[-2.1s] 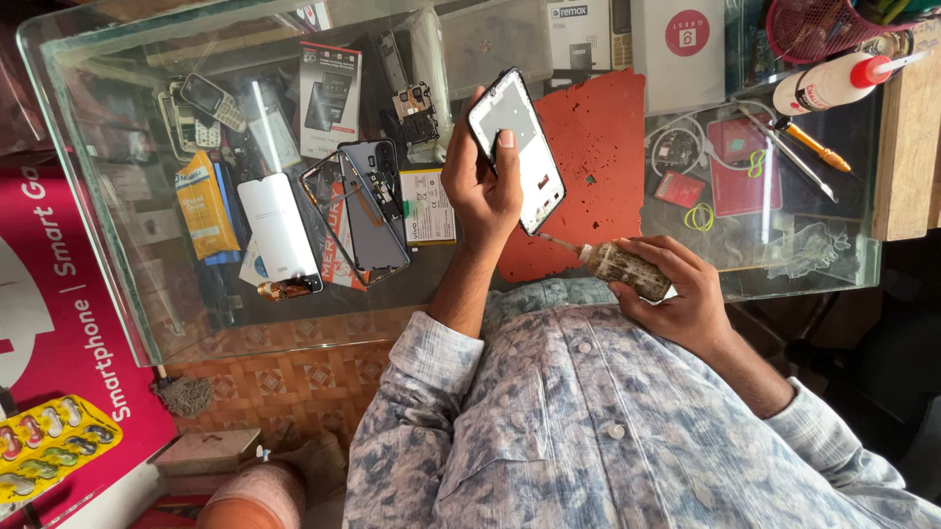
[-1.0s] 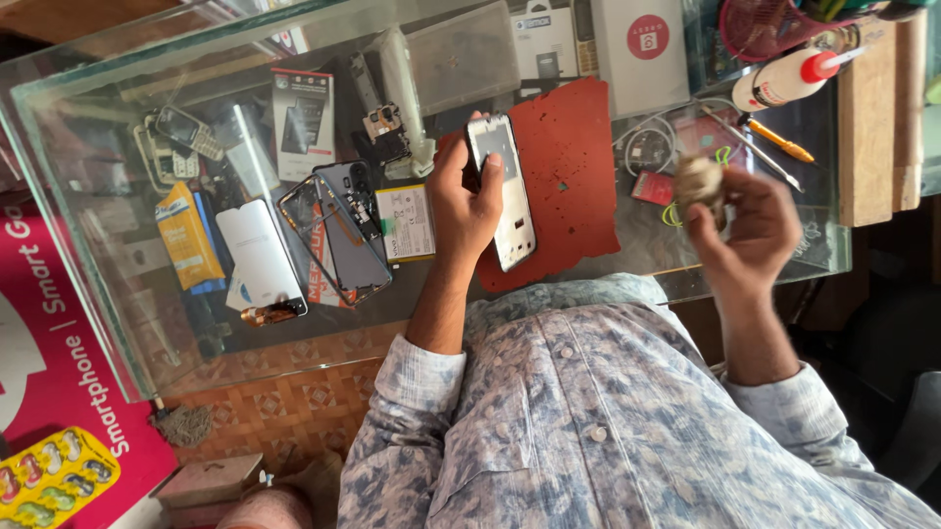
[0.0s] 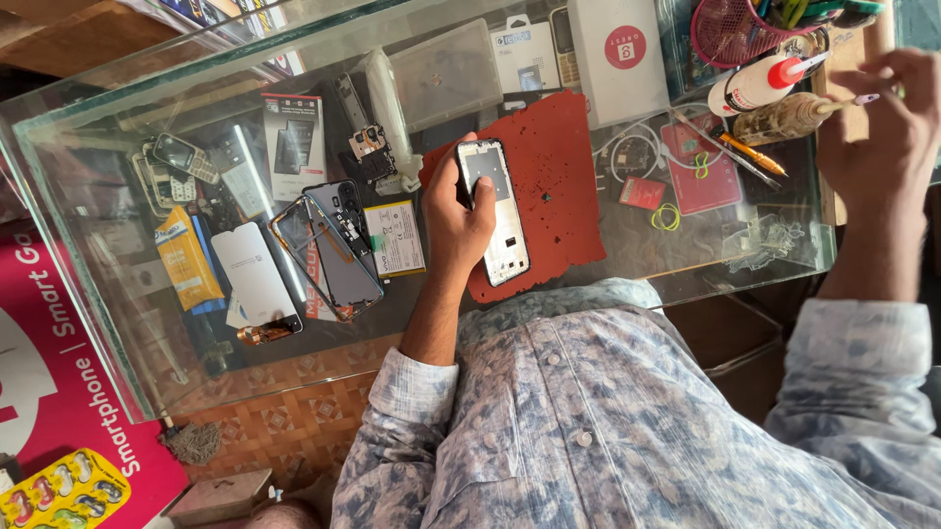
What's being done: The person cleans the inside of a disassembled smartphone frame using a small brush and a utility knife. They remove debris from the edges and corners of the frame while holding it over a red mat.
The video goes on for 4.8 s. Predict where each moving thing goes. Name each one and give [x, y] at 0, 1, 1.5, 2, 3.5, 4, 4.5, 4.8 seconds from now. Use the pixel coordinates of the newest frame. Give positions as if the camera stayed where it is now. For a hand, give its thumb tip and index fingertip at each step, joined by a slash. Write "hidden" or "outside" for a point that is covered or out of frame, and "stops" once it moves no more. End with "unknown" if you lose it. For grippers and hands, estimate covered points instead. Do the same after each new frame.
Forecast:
small thin knife blade: hidden hidden hidden hidden hidden [517, 176] [546, 260] hidden
right hand: [856, 122]/[853, 90] [808, 105]/[811, 67] [826, 86]/[838, 79] [845, 160]/[856, 155] [506, 144]/[512, 139] [518, 185]/[527, 177] [553, 260]/[555, 255] [539, 171]/[540, 161]

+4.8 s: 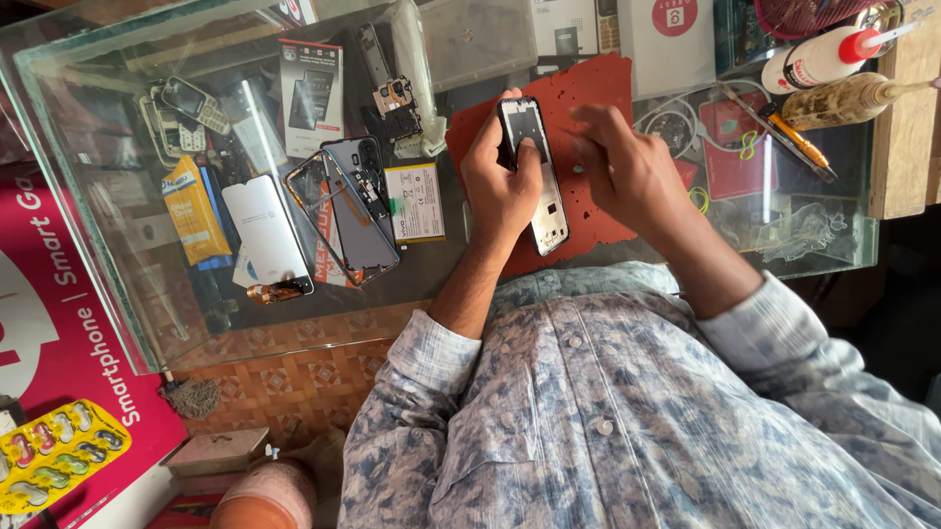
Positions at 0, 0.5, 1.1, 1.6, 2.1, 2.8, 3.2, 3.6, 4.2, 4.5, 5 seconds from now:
small thin knife blade: hidden hidden hidden hidden hidden hidden hidden hidden [569, 196] [590, 242] [573, 181]
left hand: [523, 143]/[513, 94] [524, 147]/[514, 95] [524, 147]/[514, 96] [523, 143]/[512, 93] [523, 142]/[512, 92] [522, 143]/[510, 95] [523, 144]/[510, 94] [523, 144]/[513, 97] [521, 146]/[509, 98] [522, 143]/[509, 97] [522, 165]/[492, 135]
right hand: [583, 140]/[585, 129] [549, 110]/[556, 102] [551, 111]/[560, 109] [571, 201]/[584, 196] [586, 163]/[601, 161] [546, 114]/[553, 105] [548, 116]/[555, 108] [548, 117]/[555, 110] [572, 205]/[581, 205] [589, 248]/[592, 243] [585, 195]/[584, 182]

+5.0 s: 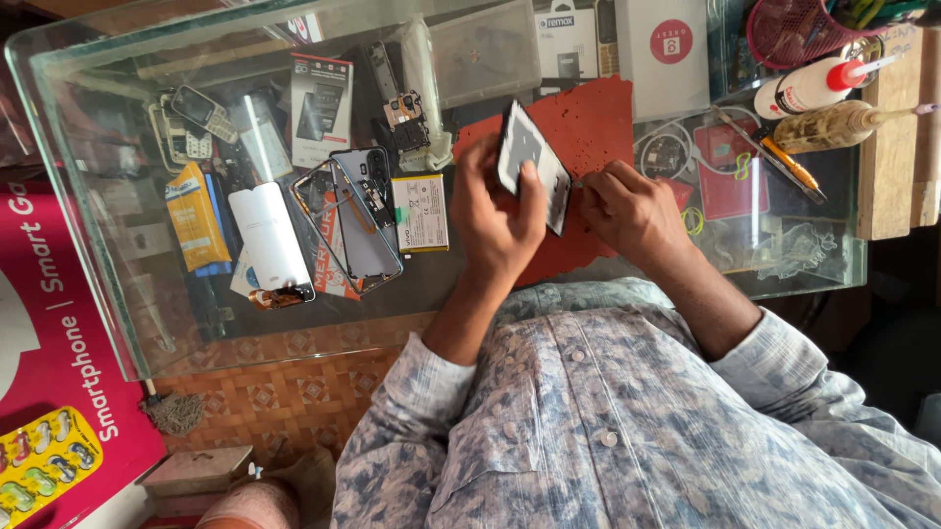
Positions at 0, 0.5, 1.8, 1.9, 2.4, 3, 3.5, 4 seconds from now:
smartphone frame with white inner plate: [535, 168] [536, 212] [534, 209] [531, 203] [532, 189] [533, 189] [534, 189] [528, 181]
small thin knife blade: [576, 184] [581, 191] [579, 167] [577, 166] [557, 105] hidden hidden hidden
left hand: [528, 165]/[500, 135] [539, 221]/[500, 200] [536, 215]/[493, 188] [529, 207]/[490, 182] [531, 147]/[519, 140] [529, 142]/[518, 144] [527, 144]/[519, 145] [517, 135]/[512, 128]
right hand: [587, 198]/[587, 185] [589, 205]/[591, 198] [586, 172]/[588, 164] [585, 171]/[585, 162] [556, 124]/[565, 120] [549, 124]/[552, 115] [549, 132]/[556, 125] [564, 191]/[571, 188]

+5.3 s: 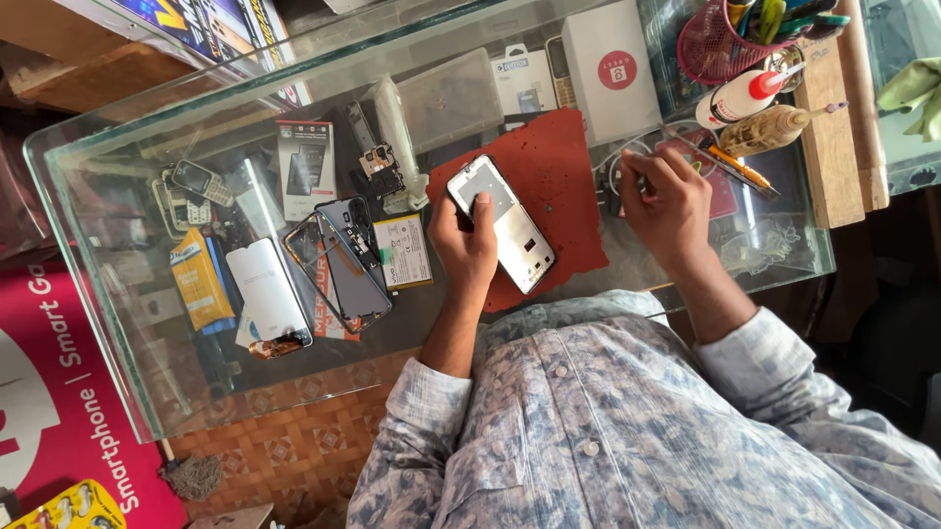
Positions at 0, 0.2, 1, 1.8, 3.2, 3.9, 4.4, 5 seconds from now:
small blue-handled brush: hidden hidden hidden hidden [540, 163] [540, 166] [557, 196] [587, 213]
small thin knife blade: [619, 170] [584, 156] hidden hidden hidden hidden hidden hidden
left hand: [483, 195]/[478, 179] [485, 190]/[482, 182] [494, 185]/[491, 188] [501, 181]/[495, 177] stops
right hand: [626, 165]/[625, 156] [592, 168]/[592, 164] [816, 70]/[868, 26] [827, 44]/[857, 11] [535, 177]/[514, 159] [532, 182]/[517, 160] [547, 205]/[529, 180] [587, 221]/[564, 207]

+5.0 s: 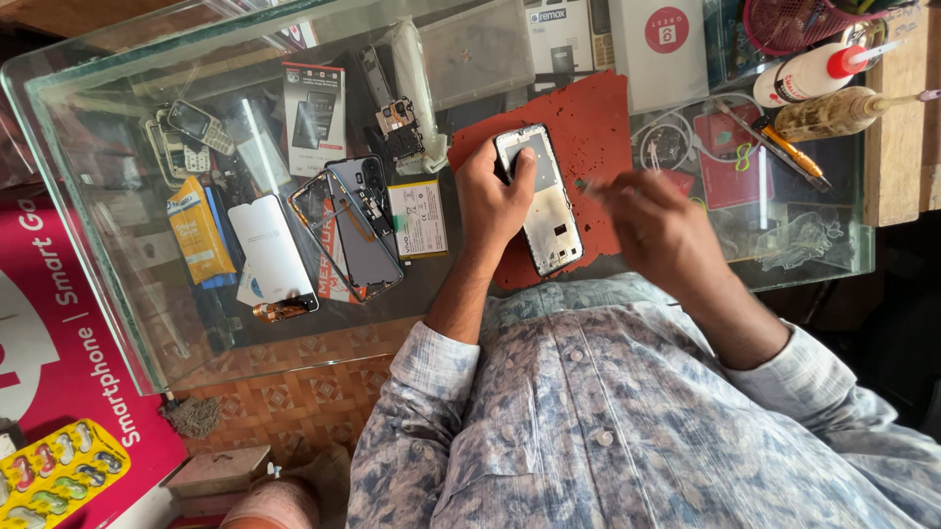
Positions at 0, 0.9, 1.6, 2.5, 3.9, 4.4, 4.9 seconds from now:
smartphone frame with white inner plate: [538, 200] [506, 179] [525, 181] [529, 193] [530, 237] [522, 232] [536, 226]
small blue-handled brush: [620, 194] [630, 226] [634, 218] [638, 251] [617, 292] [625, 294] [586, 187]
left hand: [527, 152]/[525, 146] [477, 149]/[470, 136] [499, 142]/[495, 140] [504, 173]/[488, 153] [536, 229]/[496, 205] [525, 223]/[483, 197] [527, 179]/[519, 165]
right hand: [620, 203]/[598, 187] [611, 225]/[606, 208] [617, 212]/[611, 203] [619, 244]/[618, 229] [594, 287]/[596, 278] [606, 289]/[596, 279] [574, 191]/[567, 164]

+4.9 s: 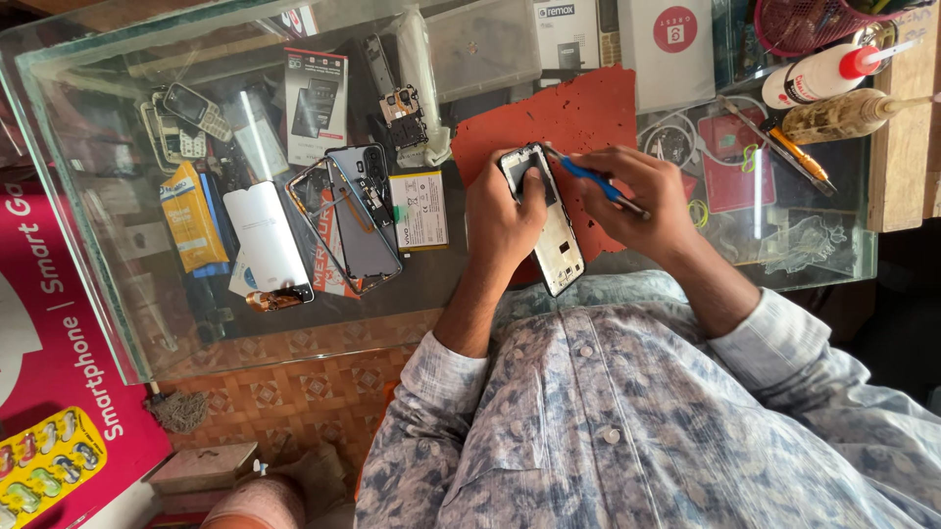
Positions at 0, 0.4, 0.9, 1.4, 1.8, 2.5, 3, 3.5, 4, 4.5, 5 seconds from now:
small blue-handled brush: [595, 179] [591, 178] [613, 201] [630, 217] [626, 252] [608, 234] [638, 223] [689, 110] stops
right hand: [583, 184]/[576, 156] [585, 183]/[576, 158] [597, 204]/[593, 189] [617, 219]/[609, 198] [617, 255]/[603, 231] [598, 234]/[586, 207] [630, 225]/[619, 204] [660, 166]/[676, 148] [640, 151]/[659, 144] [562, 144]/[570, 133] [556, 146]/[564, 132]

